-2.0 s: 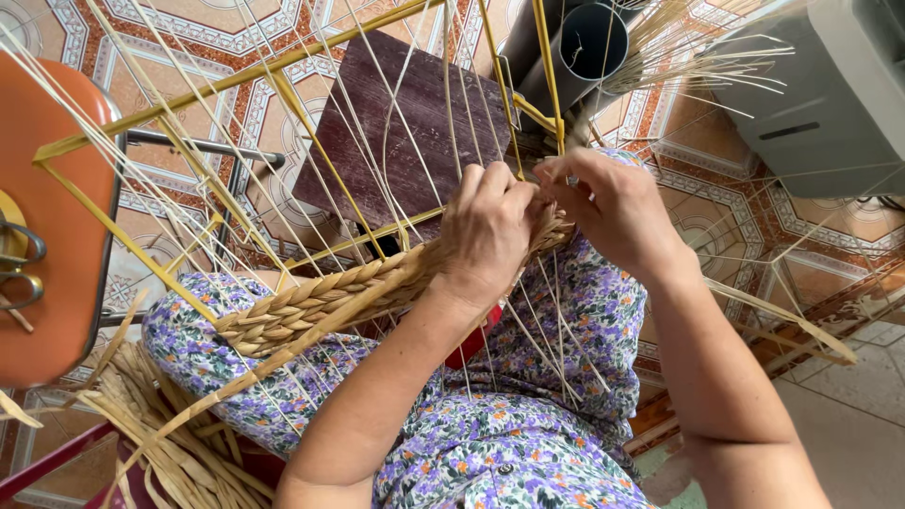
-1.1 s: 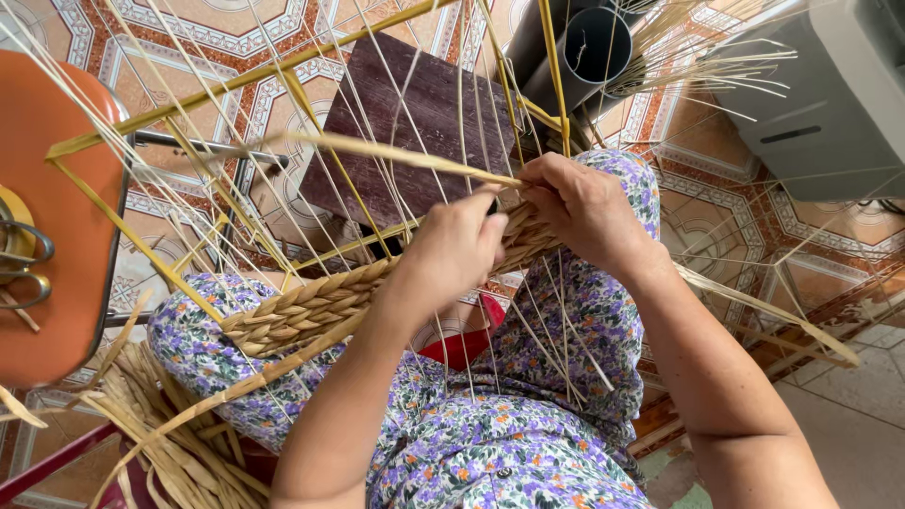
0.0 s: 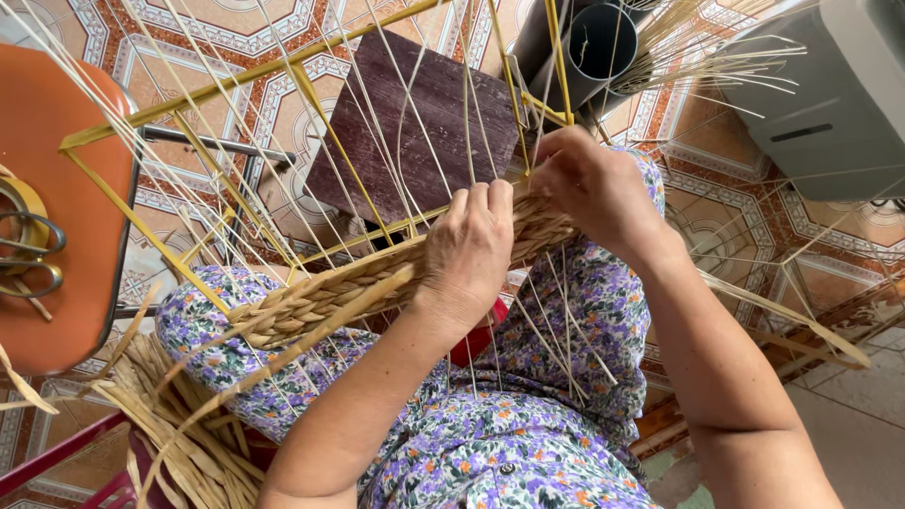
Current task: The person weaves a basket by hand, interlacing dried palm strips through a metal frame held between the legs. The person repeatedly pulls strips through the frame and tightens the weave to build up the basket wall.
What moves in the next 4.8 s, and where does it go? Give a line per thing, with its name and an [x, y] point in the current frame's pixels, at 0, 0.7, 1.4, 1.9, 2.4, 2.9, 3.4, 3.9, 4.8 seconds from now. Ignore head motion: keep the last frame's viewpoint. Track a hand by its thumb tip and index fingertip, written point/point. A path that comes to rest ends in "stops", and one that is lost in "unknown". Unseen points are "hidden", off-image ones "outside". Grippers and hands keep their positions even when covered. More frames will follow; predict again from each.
yellow metal basket frame with woven wall: [375, 187] [375, 172] [400, 189] [397, 191] [391, 192] [393, 185] [404, 192] [409, 194] [390, 135]
long dried palm strip: [290, 353] [342, 213] [301, 404] [295, 388] [235, 387] [280, 419] [301, 428] [302, 456] [288, 401]
short tapered palm strip: [304, 294] [305, 270] [453, 251] [360, 326] [393, 212] [370, 152] [338, 146] [396, 301] [360, 274]
left hand: [492, 214]/[494, 202] [509, 159]/[509, 159] [512, 253]/[464, 189] [485, 238]/[506, 211] [451, 294]/[424, 275] [493, 186]/[514, 206] [462, 244]/[458, 230] [452, 319]/[447, 303] [158, 406]/[147, 399]
right hand: [533, 177]/[537, 166] [518, 183]/[519, 163] [522, 212]/[514, 204] [528, 195]/[533, 184] [507, 218]/[507, 206] [513, 205]/[519, 200] [513, 214]/[513, 202] [528, 210]/[531, 202] [581, 135]/[578, 148]

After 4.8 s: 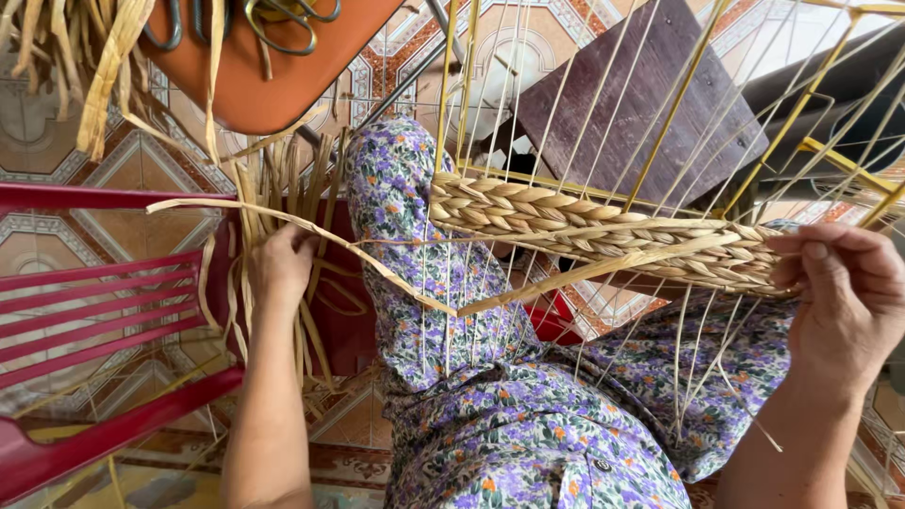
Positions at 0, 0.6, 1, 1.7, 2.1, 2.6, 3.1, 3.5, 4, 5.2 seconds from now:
yellow metal basket frame with woven wall: [651, 148] [679, 109] [702, 92] [716, 110] [735, 121] [730, 127] [726, 126] [758, 119] [733, 124] [737, 125]
long dried palm strip: [452, 311] [452, 311] [452, 311] [452, 311] [452, 311] [452, 311] [452, 311] [479, 206] [588, 167] [495, 262]
short tapered palm strip: [544, 235] [569, 209] [569, 199] [599, 215] hidden hidden hidden hidden hidden hidden
wide dried palm strip: hidden [234, 245] [295, 232] [505, 190] [534, 226] [545, 234] [543, 239] [531, 205] [517, 160] [545, 221]
left hand: [309, 237]/[302, 227] [230, 248]/[236, 244] [120, 297]/[75, 260] [754, 258]/[794, 214] [826, 227]/[818, 215] [815, 229]/[805, 211] [766, 265]/[825, 209] [726, 210]/[728, 195] [835, 184]/[809, 189] unknown
right hand: [820, 240]/[813, 247] [850, 219]/[842, 220] [827, 211]/[815, 203] [748, 246]/[746, 237] [829, 208]/[850, 195] [846, 249]/[865, 246] [835, 188]/[841, 190] [829, 220]/[827, 195] [820, 209]/[831, 202] [800, 203]/[796, 193]

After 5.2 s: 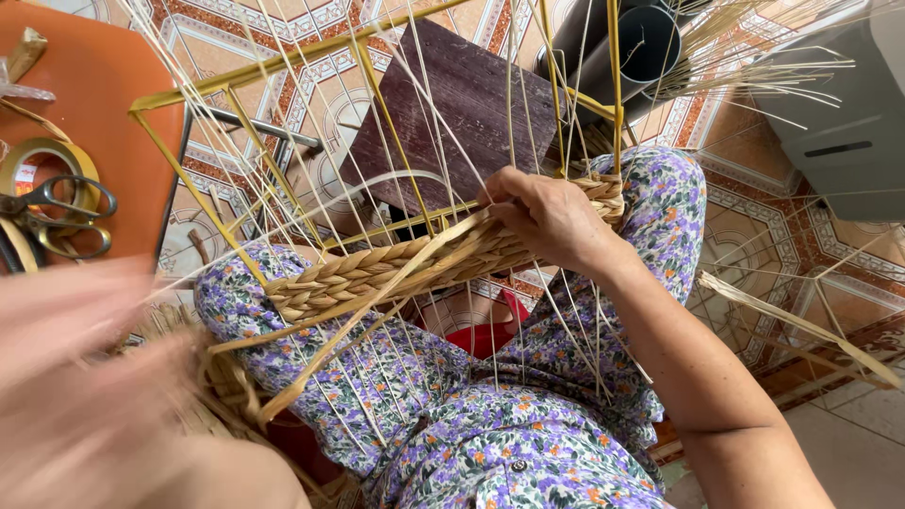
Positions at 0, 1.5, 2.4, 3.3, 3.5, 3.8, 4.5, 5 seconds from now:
yellow metal basket frame with woven wall: [413, 173] [418, 171] [425, 170] [422, 166] [423, 163] [419, 161] [422, 158] [426, 159]
long dried palm strip: [322, 353] [307, 211] [280, 234] [294, 288] [300, 333] [233, 309] [313, 97] [221, 293]
wide dried palm strip: [290, 331] [319, 99] [307, 304] [425, 285] [341, 344] [295, 303] [226, 320] [237, 327]
right hand: [497, 203]/[493, 196] [501, 202]/[502, 197] [492, 206]/[492, 195] [487, 240]/[471, 212] [487, 246]/[468, 215] [471, 227]/[467, 211] [477, 202]/[476, 198] [472, 187]/[478, 188]

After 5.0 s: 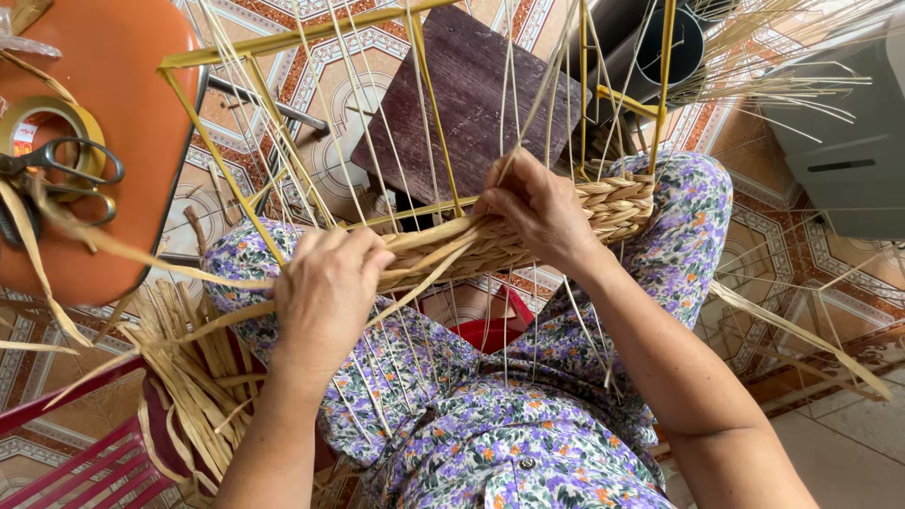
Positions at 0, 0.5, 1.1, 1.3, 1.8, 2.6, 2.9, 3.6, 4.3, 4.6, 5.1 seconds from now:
yellow metal basket frame with woven wall: [441, 156] [444, 153] [446, 152] [450, 150] [447, 156] [451, 161] [452, 158] [458, 153] [461, 151] stops
long dried palm strip: [226, 280] [242, 245] [226, 285] [255, 350] [274, 397] [391, 325] [385, 319] [368, 332] [348, 261] [317, 201] [225, 188]
wide dried palm strip: [240, 315] [256, 277] [398, 30] [391, 34] [453, 98] [427, 158] [421, 152] [286, 290] [190, 315] [240, 295] [234, 298]
left hand: [402, 259]/[380, 246] [425, 259]/[419, 233] [456, 204]/[448, 196] [450, 174]/[443, 126] [438, 211]/[432, 209] [381, 270]/[389, 261] [333, 264]/[341, 260] [191, 313]/[233, 327] [380, 271]/[386, 253] [438, 213]/[448, 199] [320, 228]/[302, 150]
right hand: [486, 188]/[492, 188] [465, 240]/[459, 214] [482, 190]/[496, 169] [470, 188]/[476, 183] [477, 206]/[469, 203] [675, 163]/[669, 155] [673, 162]/[665, 154] [657, 162]/[648, 156] [455, 231]/[452, 209] [462, 213]/[466, 203] [453, 208]/[451, 210]

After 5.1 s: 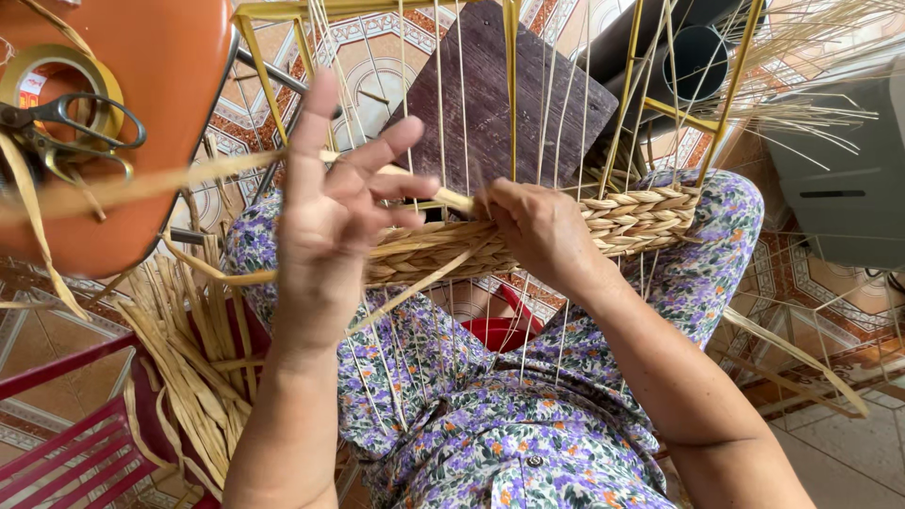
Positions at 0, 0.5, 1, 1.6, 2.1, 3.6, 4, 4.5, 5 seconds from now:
yellow metal basket frame with woven wall: [509, 144] [512, 143] [512, 143] [514, 143] [516, 144] [528, 143] stops
long dried palm strip: [262, 161] [252, 255] [240, 228] [204, 272] [281, 324] [386, 302] [392, 294] [283, 303] [313, 172]
wide dried palm strip: [262, 277] [266, 285] [282, 232] [284, 164] [230, 255] [226, 100] [217, 314] [232, 301] [275, 259]
left hand: [393, 209]/[375, 128] [464, 266]/[436, 220] [465, 266]/[445, 238] [350, 164]/[418, 181] [442, 223]/[431, 194] [274, 184]/[335, 111] [398, 243]/[374, 236] [422, 246]/[410, 223] [429, 205]/[428, 207]
right hand: [490, 201]/[488, 203] [496, 194]/[499, 176] [468, 218]/[474, 202] [477, 195]/[477, 194] [478, 200]/[479, 191] [457, 204]/[454, 201] [461, 201]/[466, 193] [458, 214]/[455, 193] [445, 202]/[447, 194]

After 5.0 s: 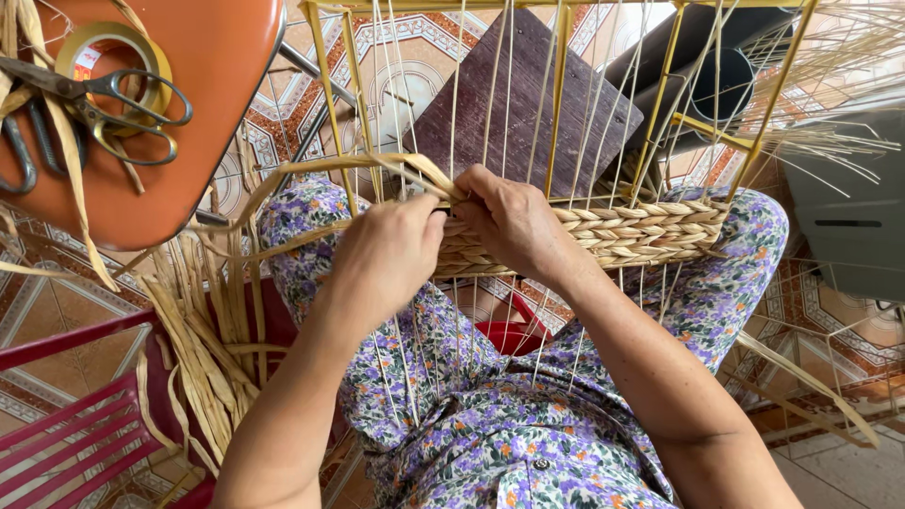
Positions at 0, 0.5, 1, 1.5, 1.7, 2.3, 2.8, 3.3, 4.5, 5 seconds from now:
long dried palm strip: [332, 164] [243, 121] [250, 260] [214, 252] [170, 255] [231, 257] [379, 271] [228, 273] [236, 222] [253, 263]
wide dried palm strip: [290, 246] [360, 285] [369, 257] [378, 226] [356, 184] [276, 119] [369, 229] hidden [211, 285] [233, 285]
left hand: [447, 204]/[445, 206] [328, 170]/[402, 173] [417, 230]/[406, 211] [385, 239]/[389, 216] [370, 220]/[349, 197] [360, 159]/[400, 157] [371, 243]/[346, 229] [384, 228]/[385, 215] [391, 228]/[363, 191] [370, 243]/[378, 215]
right hand: [462, 202]/[465, 194] [456, 195]/[458, 192] [456, 195]/[460, 187] [433, 213]/[430, 195] [425, 205]/[425, 200] [431, 199]/[425, 189] [428, 196]/[432, 191] [412, 233]/[402, 204] [408, 209]/[408, 198] [417, 191]/[422, 175]

